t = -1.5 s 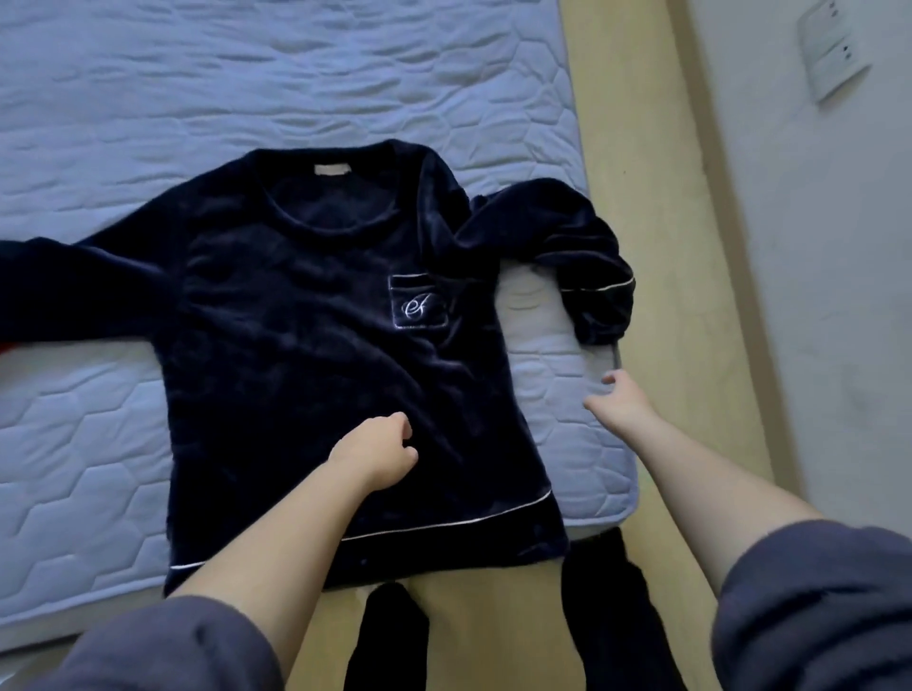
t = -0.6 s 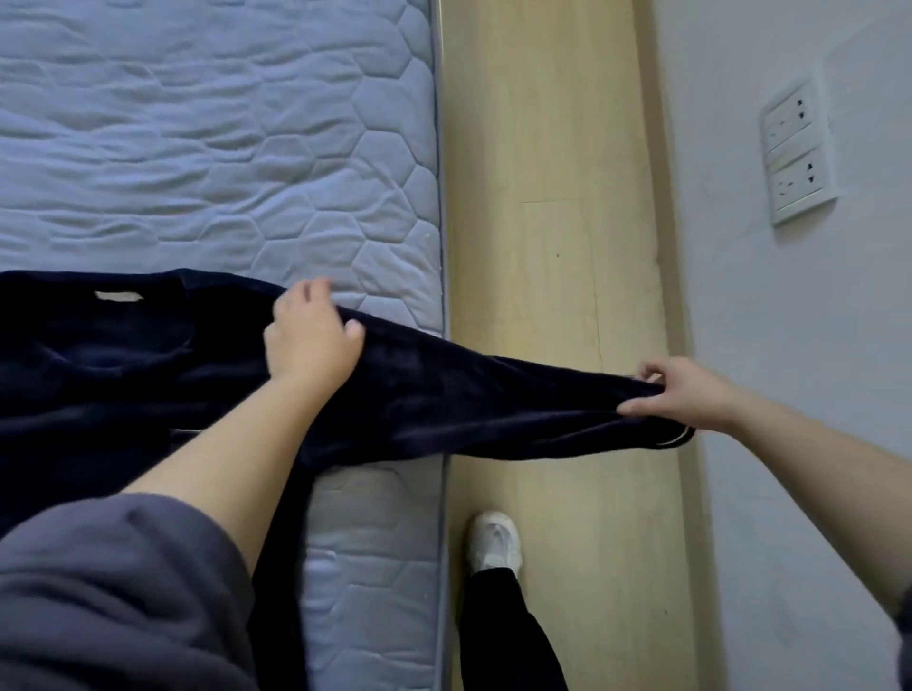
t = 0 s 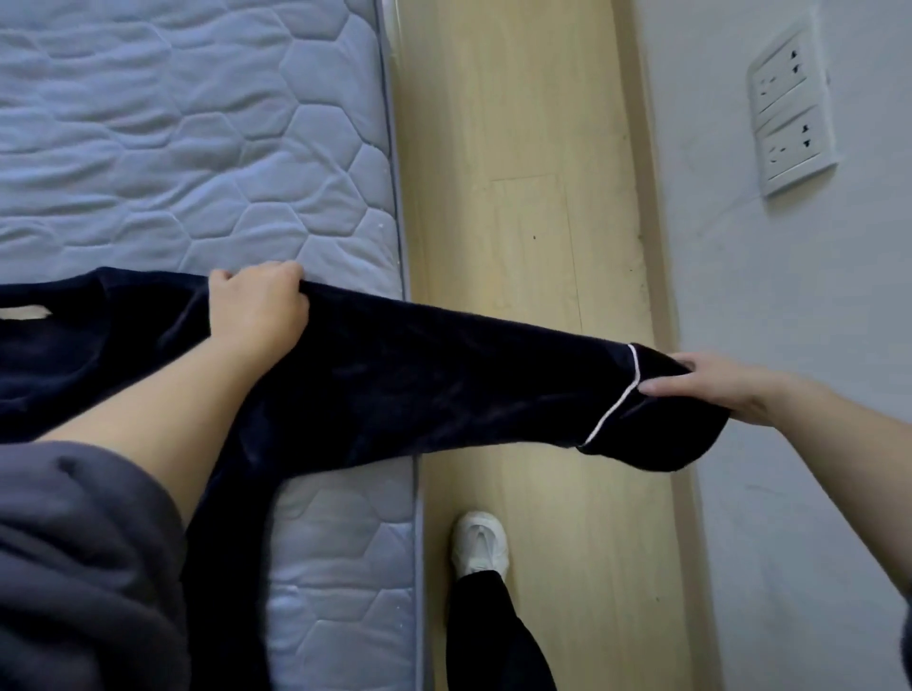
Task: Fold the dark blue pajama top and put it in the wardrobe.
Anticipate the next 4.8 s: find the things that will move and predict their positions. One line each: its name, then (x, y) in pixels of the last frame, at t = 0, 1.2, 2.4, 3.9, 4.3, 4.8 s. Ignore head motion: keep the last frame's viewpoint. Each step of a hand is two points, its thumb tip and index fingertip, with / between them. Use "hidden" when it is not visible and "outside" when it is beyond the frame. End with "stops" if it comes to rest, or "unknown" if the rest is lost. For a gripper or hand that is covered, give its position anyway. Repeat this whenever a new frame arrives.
dark blue pajama top: (185, 456) outside outside (20, 572) (18, 572) outside
left hand: (284, 290)/(287, 291) (362, 379)/(387, 391) (70, 625)/(76, 617) outside outside outside
right hand: (636, 397)/(634, 389) (508, 371)/(470, 380) (156, 467)/(166, 431) (77, 515)/(69, 458) (78, 513)/(69, 458) (3, 519)/(8, 463)

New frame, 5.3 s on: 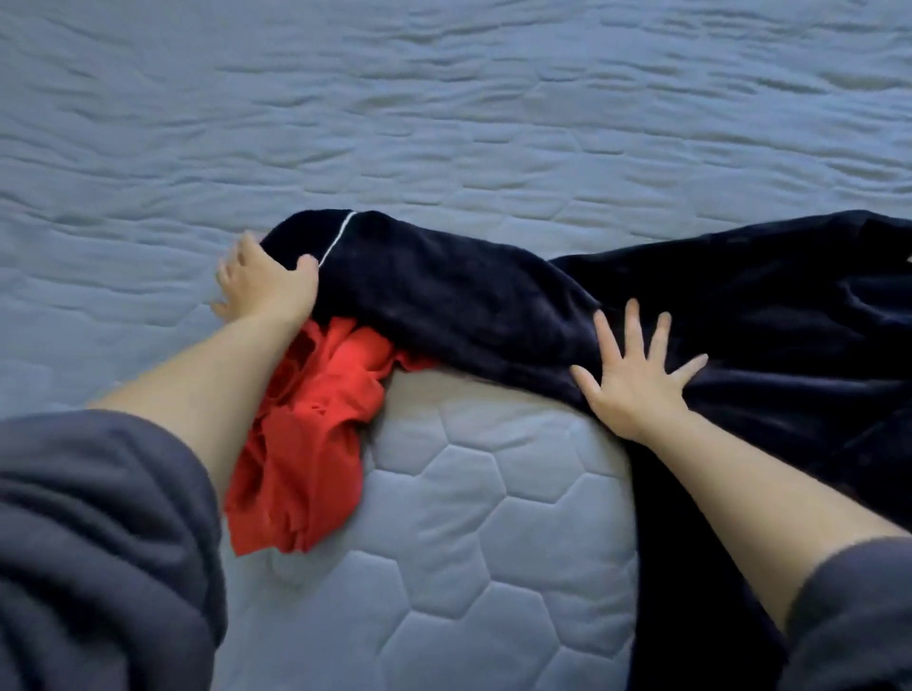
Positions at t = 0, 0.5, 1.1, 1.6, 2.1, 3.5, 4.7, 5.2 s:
dark blue pajama top: (798, 427) (796, 424) (785, 414) (751, 425) (806, 454) outside outside outside
left hand: (303, 257)/(247, 238) (226, 331)/(227, 318) (181, 301)/(193, 287) (249, 312)/(251, 345) (257, 240)/(238, 224) (746, 427)/(722, 414) (657, 425)/(665, 413) (659, 423)/(676, 424)
right hand: (572, 362)/(597, 310) (540, 329)/(558, 274) (518, 321)/(534, 264) (498, 344)/(515, 297) (515, 356)/(527, 307) outside (723, 286)/(716, 292) (739, 299)/(755, 236)

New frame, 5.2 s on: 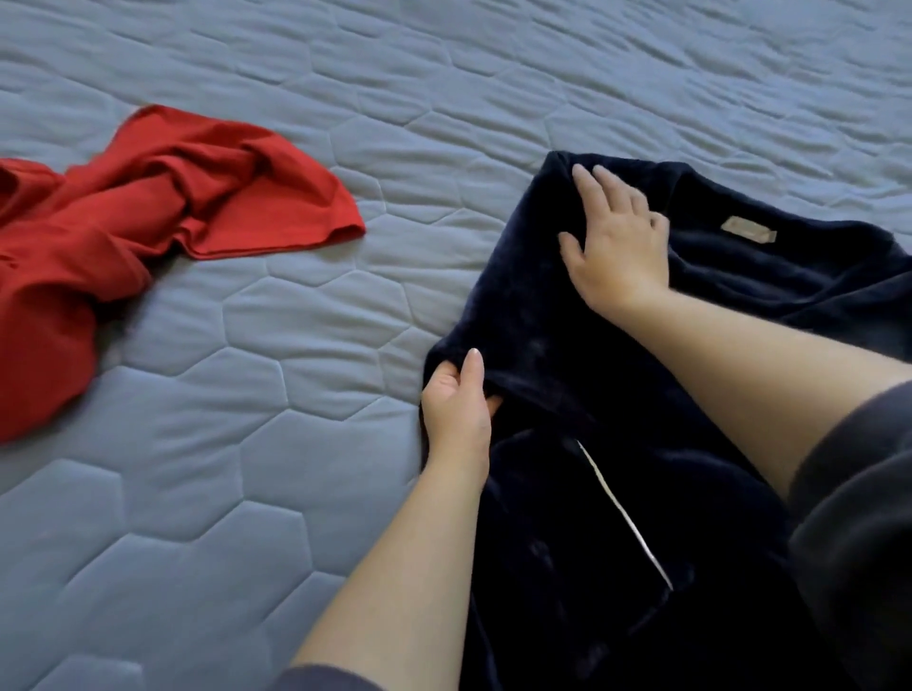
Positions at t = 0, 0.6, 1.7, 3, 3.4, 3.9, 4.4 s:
dark blue pajama top: (670, 456) (678, 514) (709, 565) (764, 625) outside outside outside
left hand: (474, 348)/(488, 350) (602, 439)/(588, 372) (615, 671)/(579, 569) outside outside outside outside
right hand: (566, 229)/(587, 164) (723, 459)/(742, 399) outside/(886, 626) outside outside outside outside

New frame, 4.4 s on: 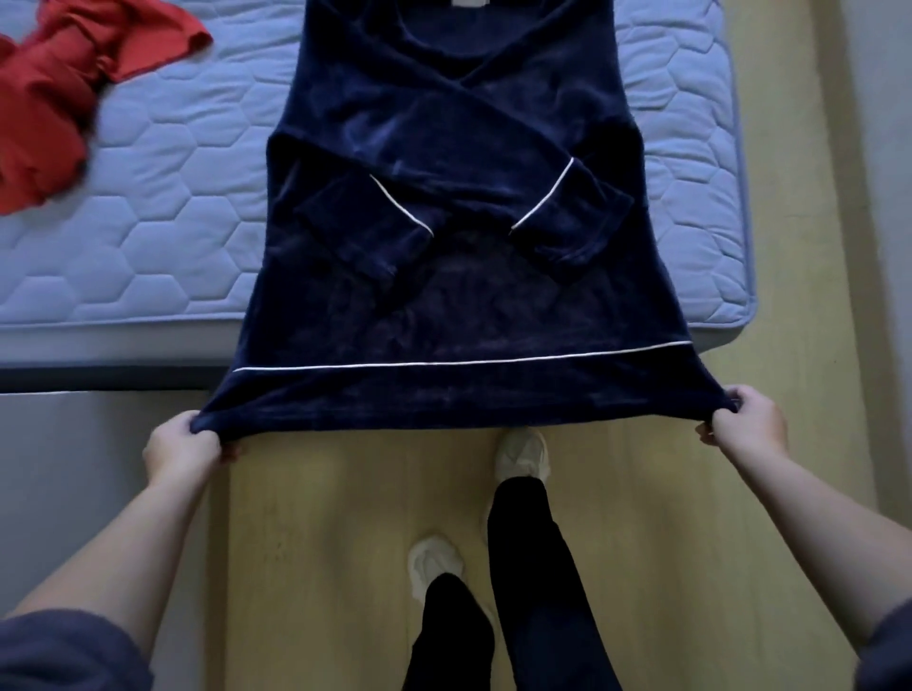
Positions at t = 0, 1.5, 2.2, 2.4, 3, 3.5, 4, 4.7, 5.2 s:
dark blue pajama top: (459, 221) (443, 98) (449, 135) (448, 146) (454, 154) (462, 137) (450, 151) (451, 131) (442, 150)
left hand: (204, 448)/(221, 429) (282, 101)/(278, 124) (275, 122)/(267, 168) (290, 67)/(283, 98) (330, 38)/(332, 21) outside (417, 83)/(404, 45) (415, 170)/(401, 139) (393, 144)/(403, 202)
right hand: (726, 425)/(704, 404) (608, 91)/(612, 112) (630, 138)/(632, 165) (628, 63)/(623, 91) (571, 45)/(575, 38) (583, 13)/outside (488, 98)/(495, 60) (447, 172)/(448, 150) (427, 61)/(439, 22)

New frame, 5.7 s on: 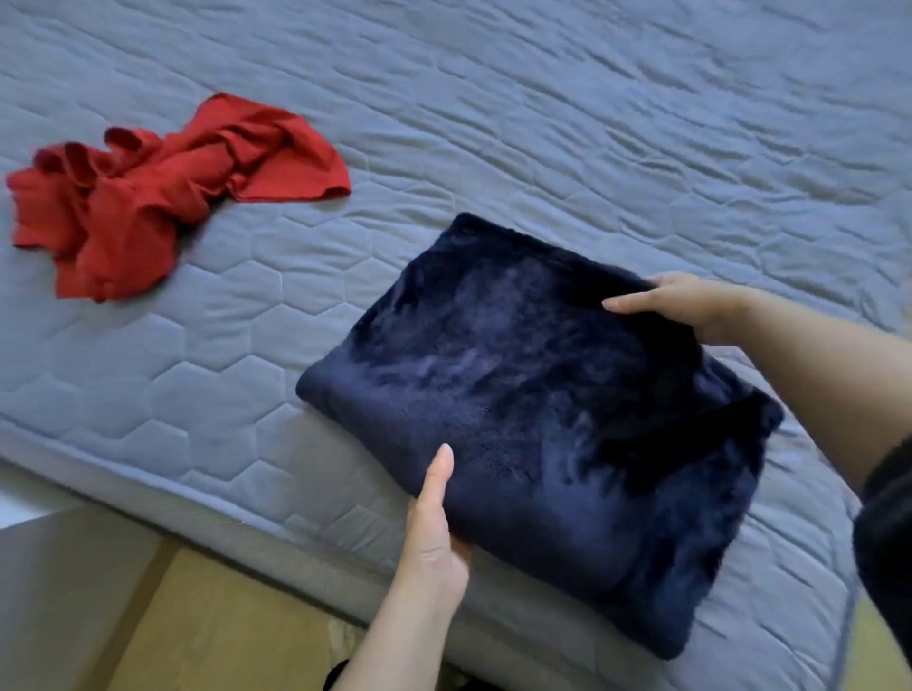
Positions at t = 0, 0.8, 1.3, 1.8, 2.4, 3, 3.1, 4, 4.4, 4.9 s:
dark blue pajama top: (542, 413) (665, 348) (571, 507) (601, 479) (574, 458) (592, 455) (592, 455) (582, 458) hidden hidden
left hand: (459, 448)/(468, 444) (563, 328)/(529, 343) (499, 513)/(476, 462) (531, 357)/(521, 373) (543, 310)/(541, 304) (564, 458)/(573, 388) (549, 456)/(562, 395) (508, 406)/(488, 420) (454, 508)/(491, 588) unknown
right hand: (602, 312)/(600, 314) (775, 527)/(775, 506) (646, 587)/(646, 565) (760, 484)/(742, 463) (708, 415)/(761, 386) (599, 484)/(633, 425) (568, 468)/(600, 413) (679, 511)/(655, 503) unknown

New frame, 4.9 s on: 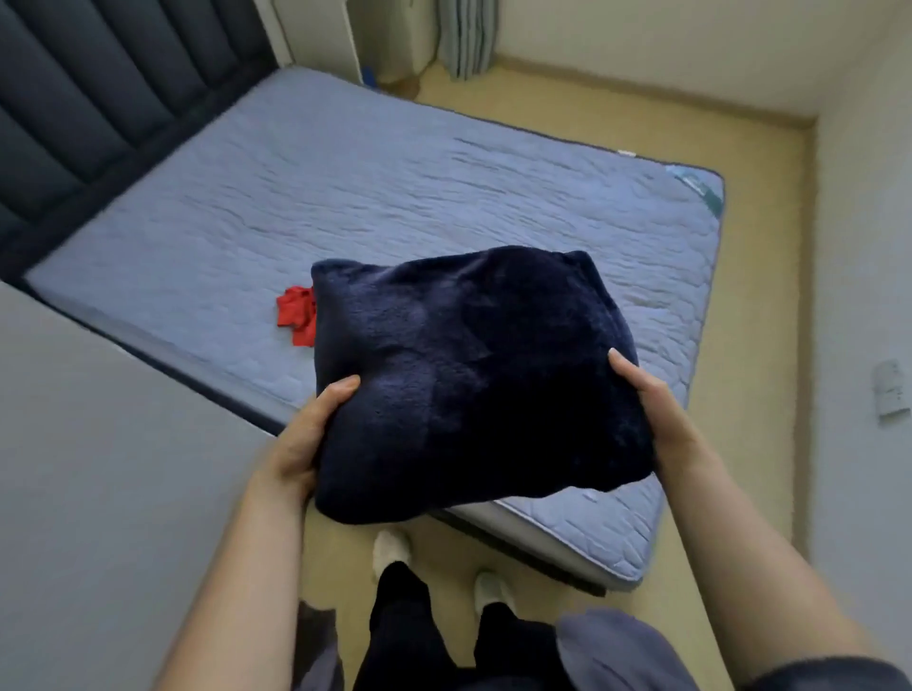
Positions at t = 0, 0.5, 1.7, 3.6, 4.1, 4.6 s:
dark blue pajama top: (482, 382) (164, 688) hidden hidden hidden hidden
left hand: (365, 381)/(394, 387) outside unknown
right hand: (601, 353)/(575, 347) (300, 486)/(280, 475) unknown

